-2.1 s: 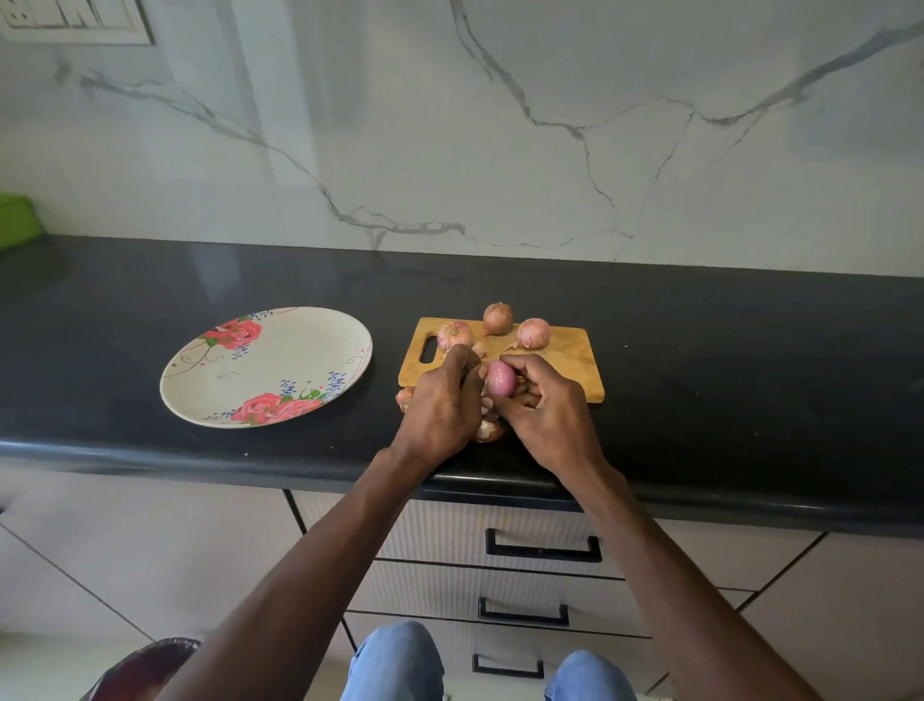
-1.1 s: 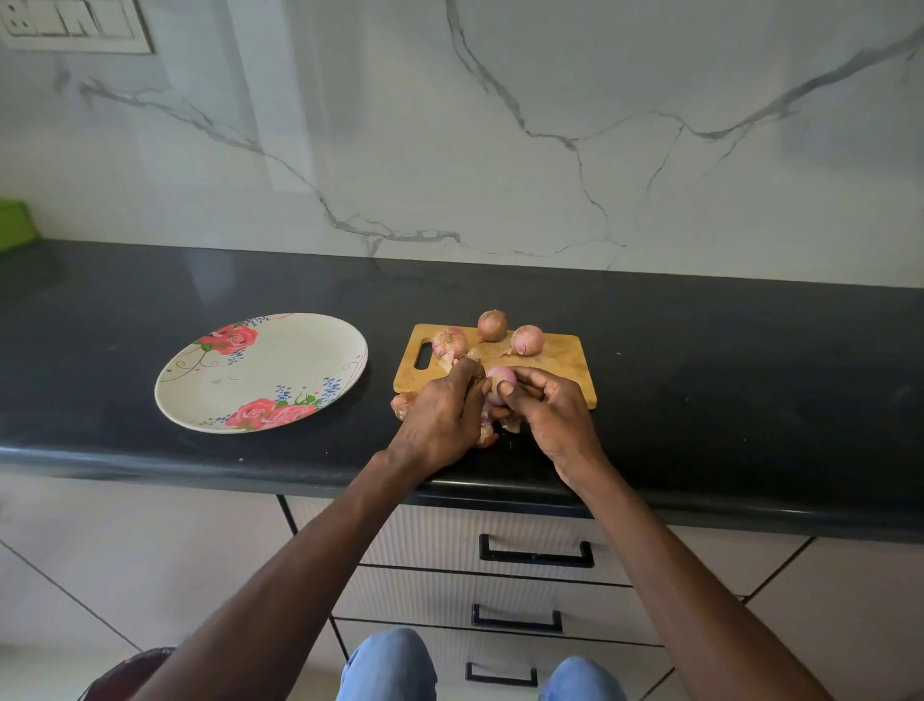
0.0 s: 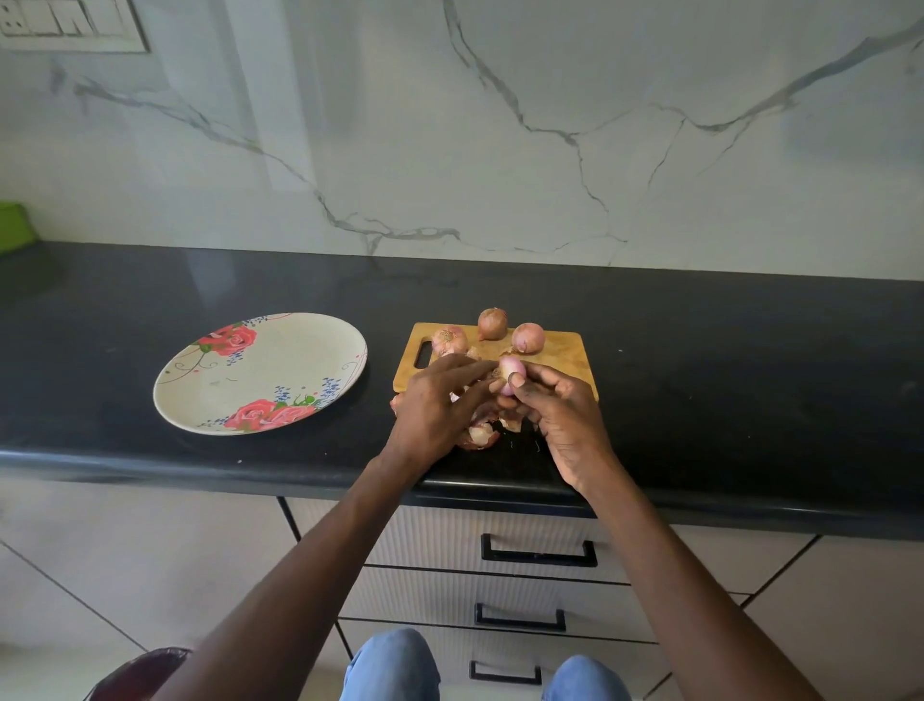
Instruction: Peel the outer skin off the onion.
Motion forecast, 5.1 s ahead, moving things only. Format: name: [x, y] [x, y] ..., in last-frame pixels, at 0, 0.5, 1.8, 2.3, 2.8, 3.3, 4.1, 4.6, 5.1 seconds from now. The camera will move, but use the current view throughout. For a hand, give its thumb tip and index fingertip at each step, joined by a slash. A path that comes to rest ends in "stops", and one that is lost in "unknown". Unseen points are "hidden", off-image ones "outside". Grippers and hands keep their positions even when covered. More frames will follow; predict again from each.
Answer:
left hand: [490, 381]/[492, 359] [477, 375]/[475, 376] [488, 383]/[488, 358] [488, 389]/[491, 372] [471, 378]/[479, 362] [496, 392]/[496, 380] [501, 395]/[484, 388] [491, 385]/[485, 386] [465, 366]/[475, 339]
right hand: [510, 378]/[500, 369] [511, 378]/[494, 378] [521, 372]/[501, 378] [520, 372]/[502, 383] [530, 372]/[511, 380] [528, 374]/[507, 377] [511, 376]/[499, 362] [506, 379]/[499, 362] [545, 363]/[526, 350]

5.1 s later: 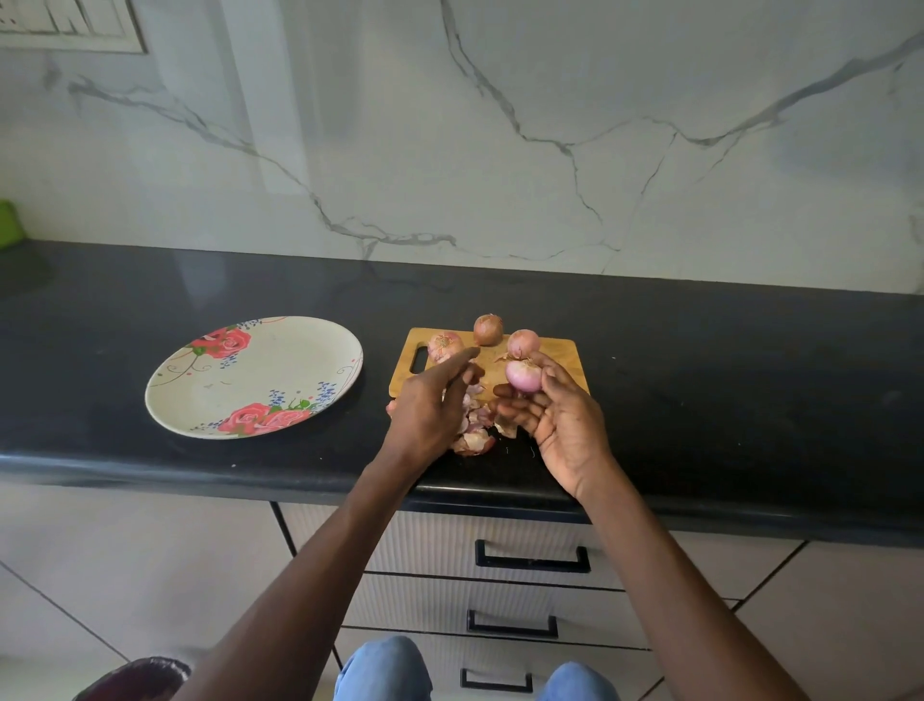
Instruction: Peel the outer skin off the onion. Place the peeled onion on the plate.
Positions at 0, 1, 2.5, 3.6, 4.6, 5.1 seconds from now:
small purple onion: [524, 376] [463, 353] hidden [196, 377] stops
pinkish-red onion: [445, 347] [445, 347] [445, 347] [445, 339] [469, 356] [468, 369]
left hand: [463, 370]/[472, 344] [393, 340]/[389, 348] [201, 355]/[207, 351] [454, 338]/[445, 324] [481, 383]/[465, 337] [478, 388]/[463, 361]
right hand: [542, 369]/[523, 356] [452, 359]/[461, 342] [307, 366]/[306, 346] [504, 353]/[497, 336] [486, 359]/[480, 347] [481, 356]/[475, 347]

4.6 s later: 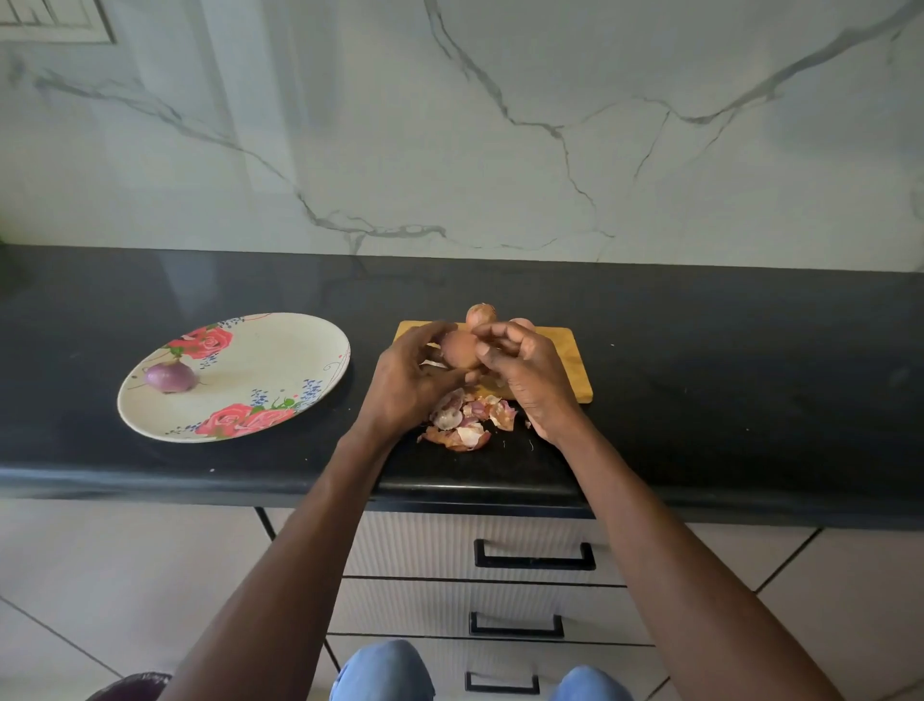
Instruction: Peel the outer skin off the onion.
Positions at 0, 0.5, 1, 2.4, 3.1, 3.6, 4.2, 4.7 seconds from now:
left hand: [473, 376]/[456, 327] [471, 381]/[455, 353] [473, 383]/[452, 348] [465, 375]/[447, 337] [472, 379]/[464, 331] [469, 368]/[456, 329] [459, 371]/[454, 322] [474, 372]/[461, 328]
right hand: [478, 350]/[471, 338] [473, 347]/[466, 338] [476, 342]/[469, 345] [468, 342]/[469, 328] [488, 336]/[484, 340] [469, 345]/[473, 333] [460, 342]/[463, 315] [466, 345]/[469, 330]

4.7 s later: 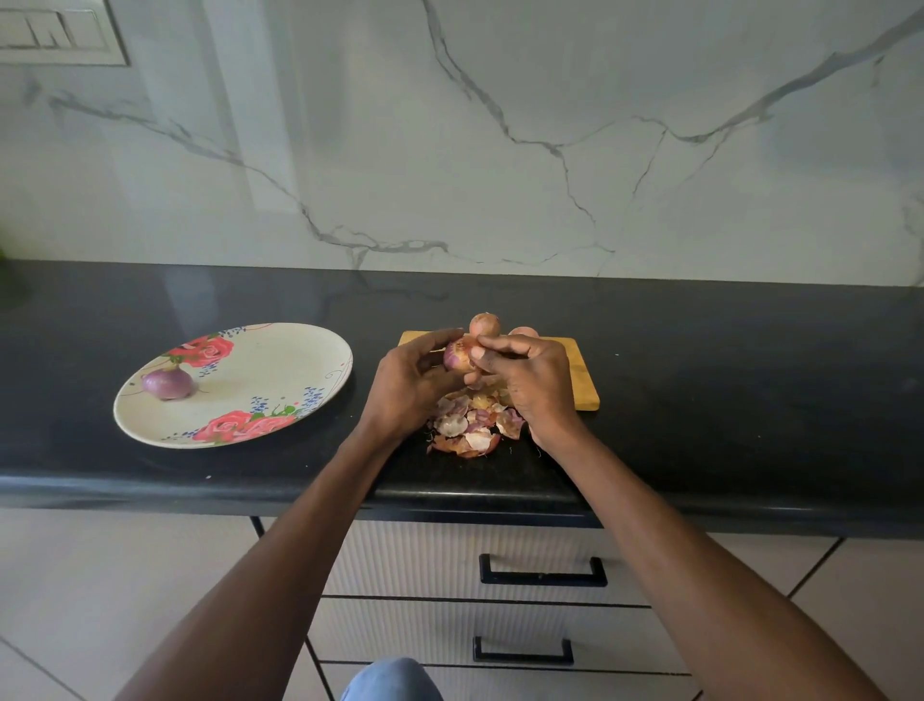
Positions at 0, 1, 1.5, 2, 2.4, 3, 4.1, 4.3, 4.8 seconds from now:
left hand: [479, 377]/[466, 333] [469, 363]/[461, 332] [445, 346]/[452, 330] [450, 351]/[454, 330] [449, 337]/[455, 334] [450, 345]/[455, 331] [454, 346]/[456, 323] [447, 343]/[445, 326] [450, 357]/[457, 364]
right hand: [471, 350]/[474, 334] [501, 345]/[498, 336] [470, 362]/[469, 341] [467, 366]/[467, 333] [478, 359]/[473, 356] [474, 361]/[471, 353] [479, 348]/[473, 333] [477, 349]/[474, 324] [456, 382]/[473, 332]

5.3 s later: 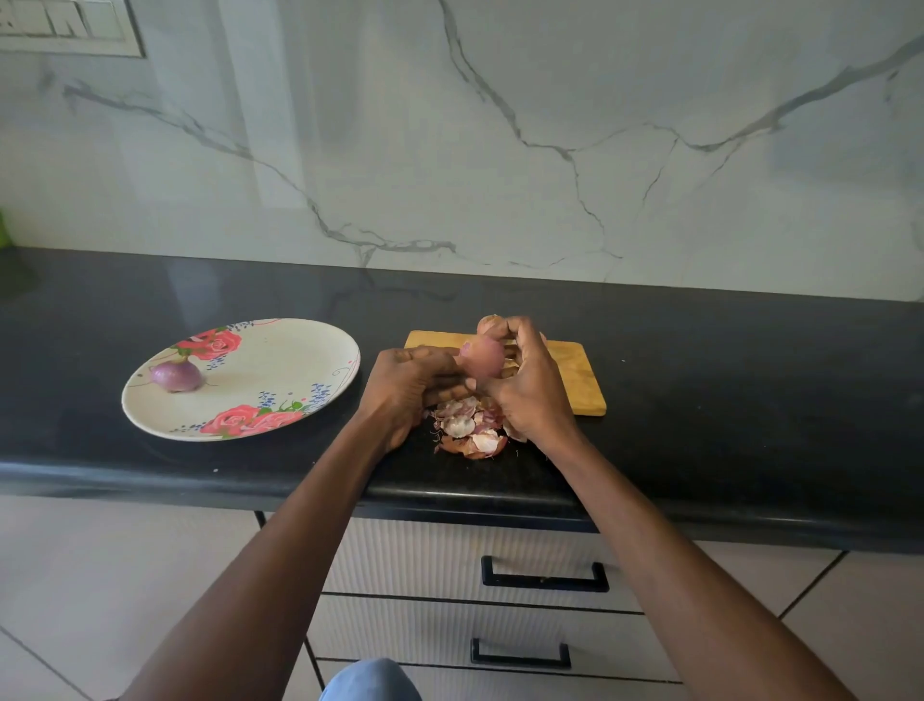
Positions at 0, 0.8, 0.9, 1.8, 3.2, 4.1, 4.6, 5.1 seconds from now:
left hand: [460, 364]/[464, 368] [459, 363]/[461, 369] [459, 362]/[458, 369] [445, 358]/[452, 367] [450, 365]/[465, 361] [452, 363]/[463, 370] [444, 359]/[453, 361] [461, 358]/[466, 339]
right hand: [463, 382]/[490, 335] [469, 382]/[476, 335] [468, 381]/[477, 333] [478, 368]/[492, 327] [480, 371]/[480, 325] [477, 374]/[473, 328] [473, 376]/[480, 339] [475, 382]/[480, 332]

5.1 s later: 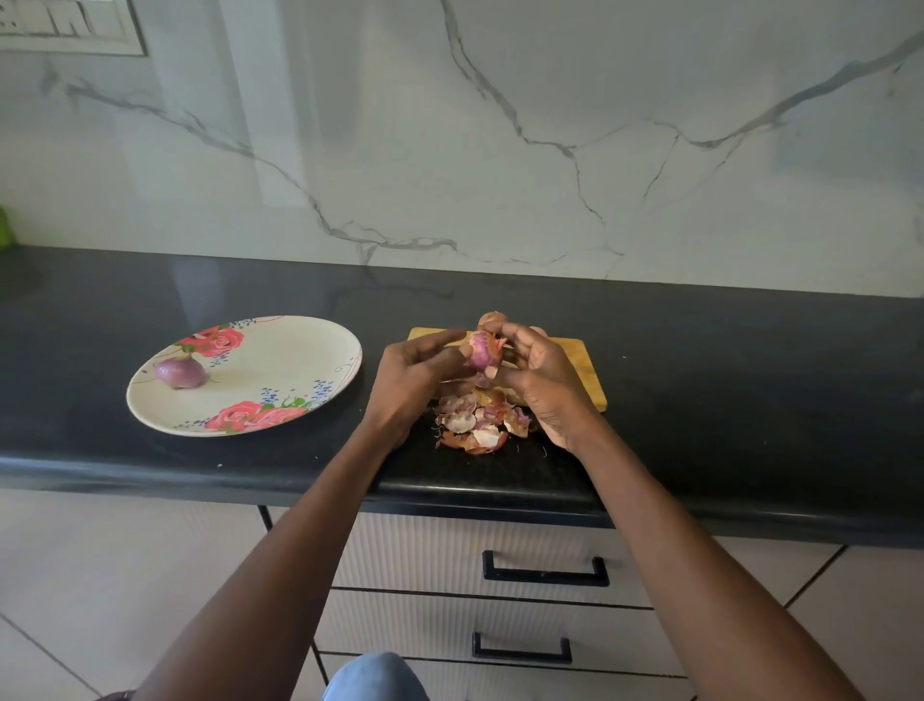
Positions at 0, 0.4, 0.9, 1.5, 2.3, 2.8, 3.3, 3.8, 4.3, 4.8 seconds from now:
left hand: [461, 355]/[466, 336] [451, 357]/[465, 353] [461, 360]/[469, 358] [463, 359]/[471, 355] [456, 360]/[463, 366] [447, 358]/[448, 326] [453, 360]/[465, 350] [462, 359]/[464, 334] [463, 361]/[470, 347] [471, 357]/[473, 355]
right hand: [475, 378]/[480, 329] [475, 381]/[470, 332] [480, 380]/[470, 330] [481, 378]/[475, 330] [479, 377]/[476, 326] [495, 366]/[480, 336] [498, 358]/[482, 338] [488, 352]/[483, 347] [493, 342]/[483, 351] [485, 356]/[489, 351]

